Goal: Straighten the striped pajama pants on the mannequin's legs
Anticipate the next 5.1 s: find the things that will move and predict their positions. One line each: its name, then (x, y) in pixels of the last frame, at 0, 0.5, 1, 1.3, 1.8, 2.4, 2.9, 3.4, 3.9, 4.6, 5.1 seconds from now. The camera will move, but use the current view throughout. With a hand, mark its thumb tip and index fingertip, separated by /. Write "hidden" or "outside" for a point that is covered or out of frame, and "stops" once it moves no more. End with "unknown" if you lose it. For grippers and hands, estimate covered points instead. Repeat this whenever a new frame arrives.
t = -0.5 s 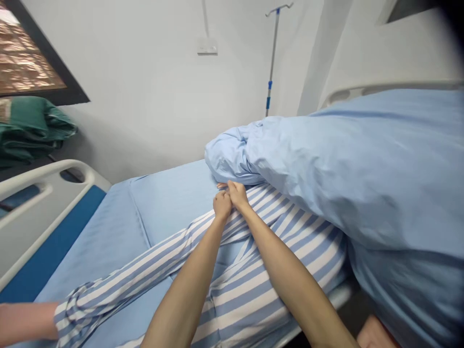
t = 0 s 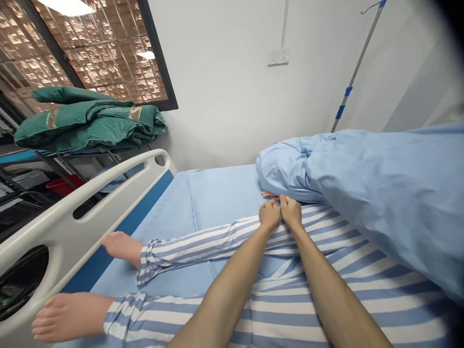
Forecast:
blue and white striped pajama pants: (279, 302) (270, 308) (240, 330) (246, 320) outside (240, 346) (243, 342) (245, 340) (243, 340) (250, 337) (247, 341)
left hand: (274, 204)/(279, 207) (175, 247)/(174, 254) (108, 287)/(105, 297) (139, 293)/(145, 299) (126, 292)/(131, 300) (129, 291)/(132, 300) (130, 293)/(134, 302) (129, 285)/(128, 295) (140, 290)/(143, 300) (137, 288)/(136, 299) (148, 289)/(151, 299)

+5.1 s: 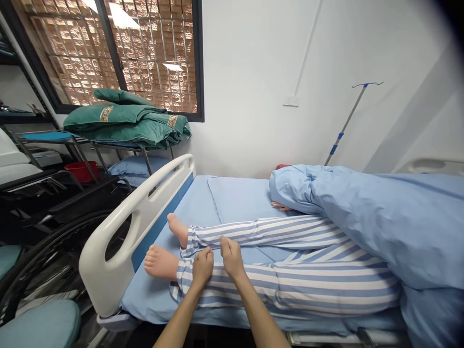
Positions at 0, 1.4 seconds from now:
left hand: (210, 252)/(212, 259) (223, 255)/(224, 262)
right hand: (224, 241)/(222, 255) (233, 250)/(230, 264)

